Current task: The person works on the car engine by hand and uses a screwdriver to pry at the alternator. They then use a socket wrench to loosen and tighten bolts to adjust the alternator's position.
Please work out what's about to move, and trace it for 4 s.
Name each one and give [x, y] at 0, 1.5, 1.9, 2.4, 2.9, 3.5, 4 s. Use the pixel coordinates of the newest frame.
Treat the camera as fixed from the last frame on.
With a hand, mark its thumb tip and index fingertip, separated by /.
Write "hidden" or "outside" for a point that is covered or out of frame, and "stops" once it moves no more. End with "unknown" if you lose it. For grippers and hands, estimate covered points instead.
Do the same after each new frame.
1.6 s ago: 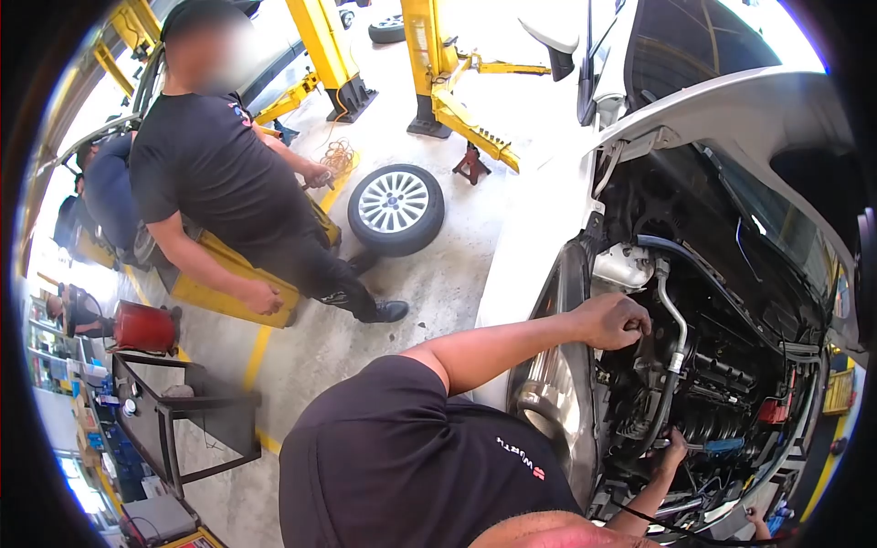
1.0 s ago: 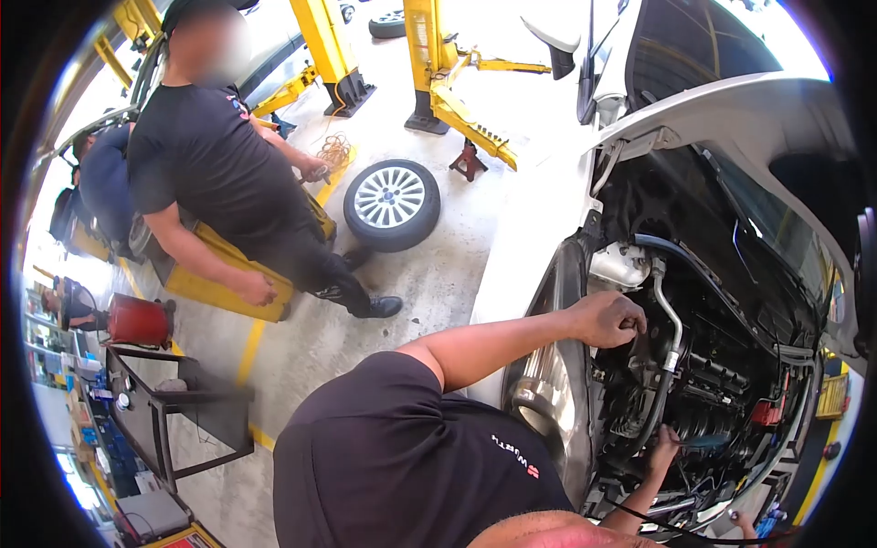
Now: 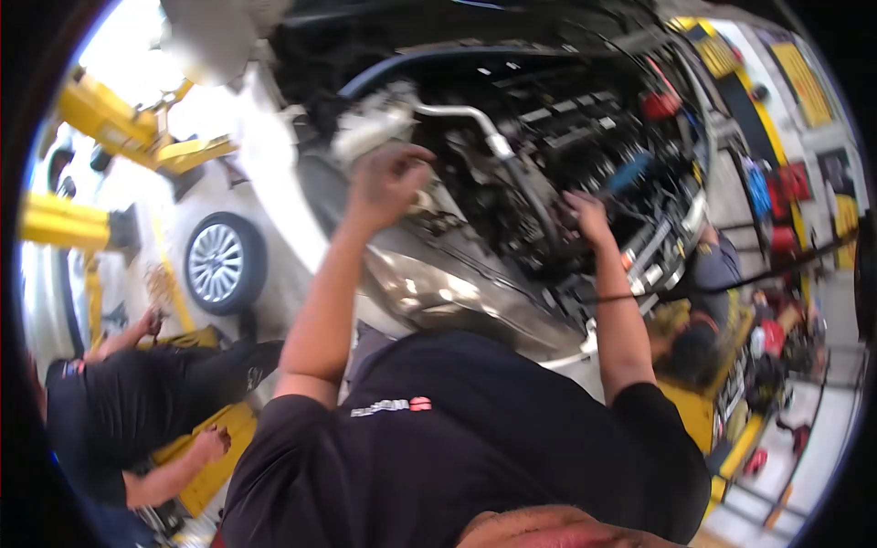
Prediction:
blue-handled socket wrench: [610, 186] [614, 188] [613, 191] [602, 220] [590, 230] [599, 204] [598, 198]
left hand: [421, 168]/[427, 157] [423, 164]/[428, 155] [424, 166]/[429, 156] [420, 167]/[422, 155] [361, 244]/[350, 233] [429, 346]/[456, 375] [458, 285]/[482, 273]
right hand: [565, 197]/[560, 202] [569, 189]/[564, 203] [566, 191]/[562, 204] [559, 214]/[560, 225] [548, 217]/[546, 226] [558, 200]/[539, 209] [555, 200]/[547, 215]

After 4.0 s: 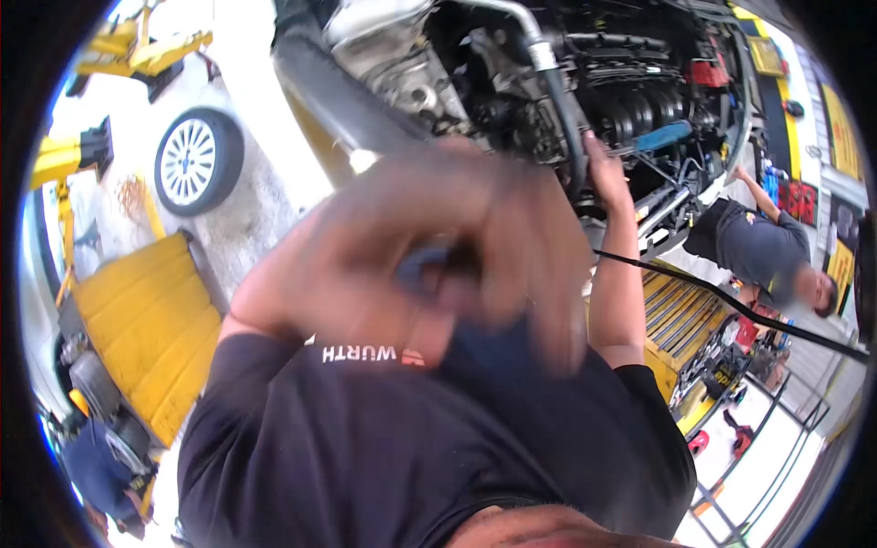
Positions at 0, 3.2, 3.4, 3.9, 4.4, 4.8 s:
blue-handled socket wrench: [634, 147] [628, 143] [602, 142] [606, 140] [609, 143] [620, 149]
left hand: [507, 252]/[540, 234] [574, 139]/[579, 147] [559, 135]/[559, 145] [569, 138]/[570, 147] [574, 145]/[576, 155] [571, 143]/[578, 154]
right hand: [587, 133]/[572, 146] [632, 144]/[611, 154] [626, 147]/[605, 155] [622, 141]/[601, 148] [620, 145]/[603, 151] [629, 148]/[612, 154]

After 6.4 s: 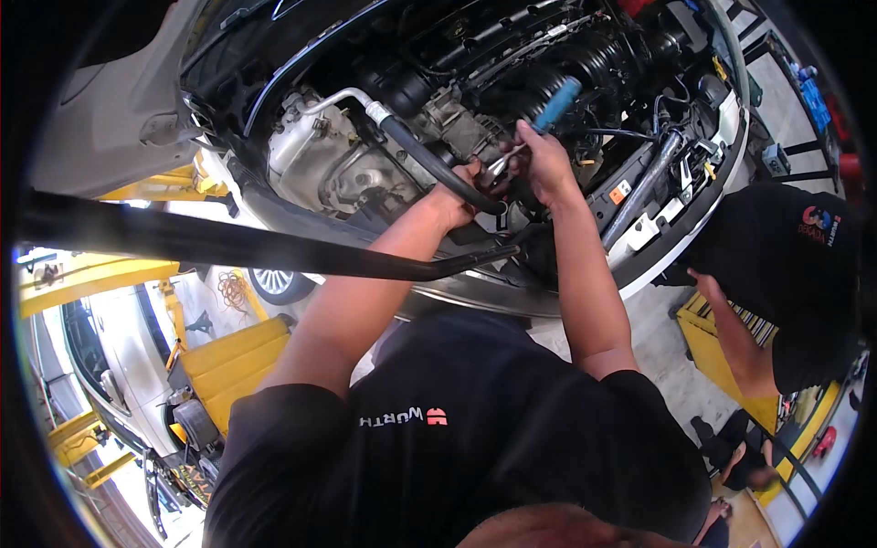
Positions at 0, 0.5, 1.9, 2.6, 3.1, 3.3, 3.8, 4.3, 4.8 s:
blue-handled socket wrench: [533, 132] [534, 127] [505, 131] [514, 130] [507, 136] [539, 133] [537, 134] [544, 137] [536, 134]
left hand: [474, 151]/[493, 163] [480, 155]/[497, 161] [502, 146]/[511, 156] [498, 152]/[502, 160] [493, 151]/[503, 158] [496, 152]/[502, 166] [501, 151]/[504, 170] [506, 158]/[511, 168] [492, 152]/[496, 171]
right hand: [519, 121]/[509, 137] [517, 118]/[512, 130] [447, 123]/[461, 130] [471, 112]/[475, 117] [461, 117]/[467, 124] [538, 92]/[533, 102] [533, 90]/[528, 99] [542, 94]/[534, 99] [540, 93]/[533, 99]

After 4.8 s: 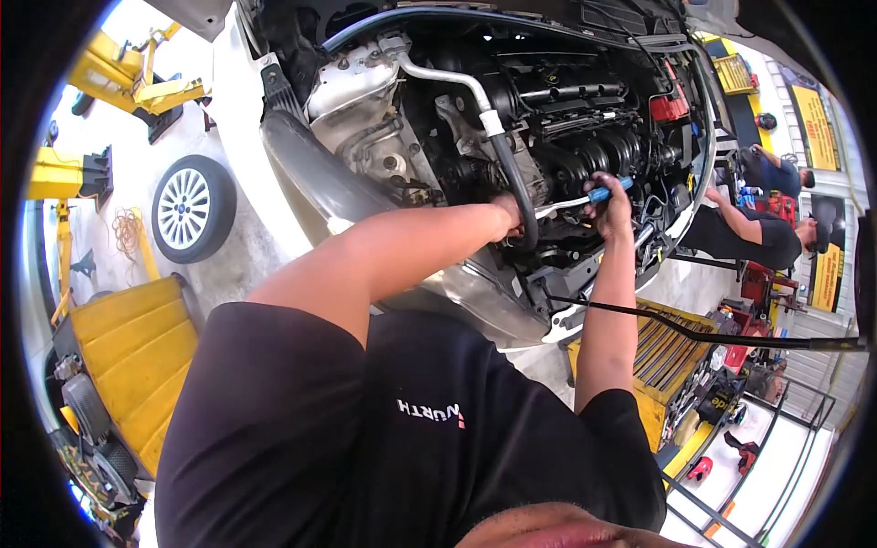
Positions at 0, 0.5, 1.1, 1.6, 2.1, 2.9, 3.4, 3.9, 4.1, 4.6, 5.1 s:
blue-handled socket wrench: [582, 200] [583, 198] [582, 194] [564, 198] [570, 213] [579, 207] [595, 212] [587, 210] [586, 206] [574, 214] [544, 204]
left hand: [532, 193]/[528, 210] [537, 196]/[530, 213] [531, 200]/[528, 209] [533, 195]/[534, 204] [536, 206]/[537, 216] [544, 199]/[544, 213] [537, 442]/[528, 410] [352, 534]/[410, 509] [359, 498]/[427, 484] [545, 191]/[553, 185] [535, 188]/[543, 181]
right hand: [605, 175]/[594, 174] [600, 173]/[589, 172] [603, 168]/[592, 169] [550, 199]/[549, 202] [563, 213]/[562, 213] [583, 200]/[579, 190] [605, 196]/[599, 187] [600, 191]/[597, 180] [591, 189]/[588, 181] [573, 220]/[570, 205] [567, 216]/[564, 204]

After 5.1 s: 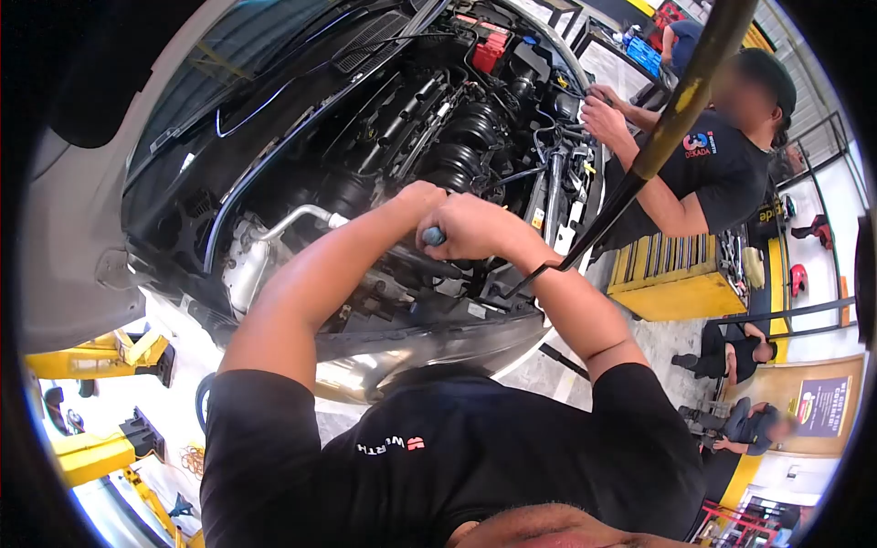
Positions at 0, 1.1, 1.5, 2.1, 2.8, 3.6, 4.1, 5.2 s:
blue-handled socket wrench: [434, 237] [471, 179] [472, 180] [474, 178] [432, 201] [472, 180] stops
right hand: [436, 242]/[427, 235] [464, 149]/[455, 148] [466, 156]/[456, 155] [470, 148]/[459, 147] [423, 207]/[418, 204] [465, 149]/[455, 152] [468, 154]/[457, 154] [475, 151]/[462, 151]

